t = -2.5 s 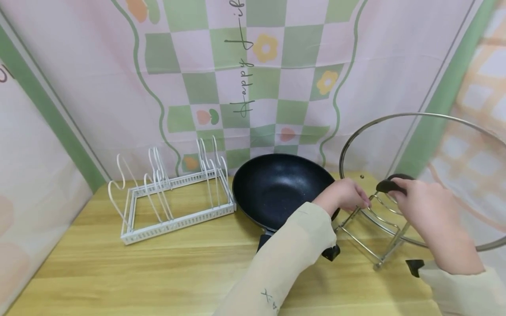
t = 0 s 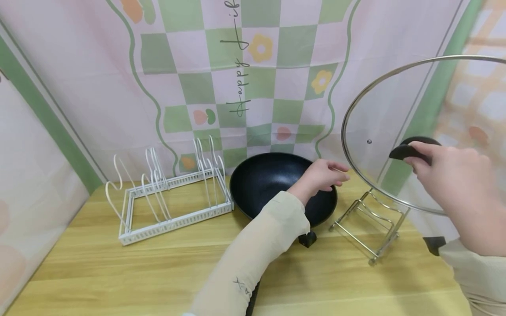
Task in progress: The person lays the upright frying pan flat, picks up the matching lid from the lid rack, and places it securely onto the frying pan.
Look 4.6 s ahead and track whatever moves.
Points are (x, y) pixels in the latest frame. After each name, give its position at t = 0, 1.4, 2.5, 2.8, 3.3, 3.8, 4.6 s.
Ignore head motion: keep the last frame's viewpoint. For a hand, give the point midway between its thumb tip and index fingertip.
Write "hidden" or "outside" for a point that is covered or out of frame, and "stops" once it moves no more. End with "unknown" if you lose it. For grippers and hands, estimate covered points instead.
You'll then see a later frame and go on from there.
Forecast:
glass pan lid with black handle: (436, 137) (426, 130) (404, 130) (394, 130) (377, 135) (360, 138) (345, 136)
left hand: (360, 174) (335, 156) (319, 156) (314, 157) (306, 158) (298, 158) (289, 161)
right hand: (419, 154) (402, 146) (381, 145) (377, 145) (366, 146) (357, 147) (349, 143)

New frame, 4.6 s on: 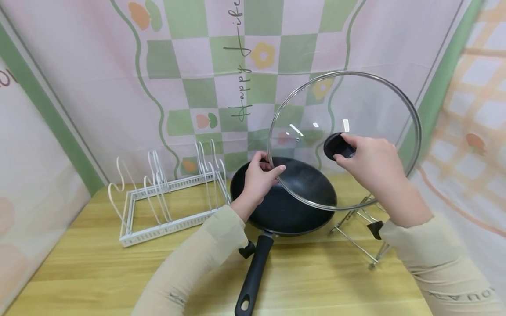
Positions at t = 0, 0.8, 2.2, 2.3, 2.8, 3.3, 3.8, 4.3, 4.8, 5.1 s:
glass pan lid with black handle: (344, 140) (327, 144) (305, 146) (304, 146) (302, 148) (298, 153) (297, 153) (295, 156) (294, 161) (293, 164)
left hand: (289, 165) (278, 167) (263, 173) (263, 174) (262, 176) (261, 180) (260, 180) (259, 183) (259, 186) (258, 187)
right hand: (348, 147) (335, 145) (317, 143) (316, 143) (314, 143) (311, 144) (309, 143) (307, 143) (306, 146) (304, 148)

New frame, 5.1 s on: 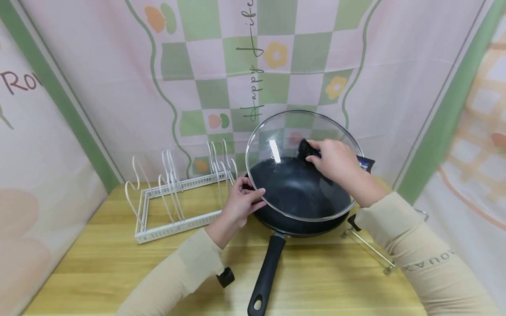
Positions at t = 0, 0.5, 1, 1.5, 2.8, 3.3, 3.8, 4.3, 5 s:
glass pan lid with black handle: (305, 165) (303, 167) (299, 169) (299, 172) (296, 175) (296, 179) (296, 181) (294, 184) (293, 187)
left hand: (269, 188) (267, 188) (265, 187) (265, 189) (262, 191) (261, 192) (261, 193) (260, 196) (260, 198)
right hand: (316, 149) (313, 149) (311, 149) (311, 151) (308, 154) (307, 157) (306, 159) (305, 161) (305, 165)

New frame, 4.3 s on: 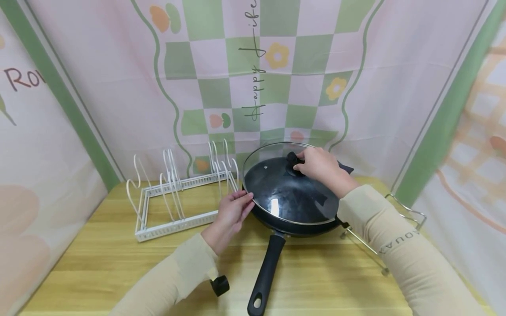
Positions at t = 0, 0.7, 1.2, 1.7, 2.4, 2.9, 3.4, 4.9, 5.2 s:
glass pan lid with black handle: (295, 183) (293, 186) (293, 187) (293, 189) (293, 191) stops
right hand: (305, 160) (305, 164) (305, 167) (304, 168) stops

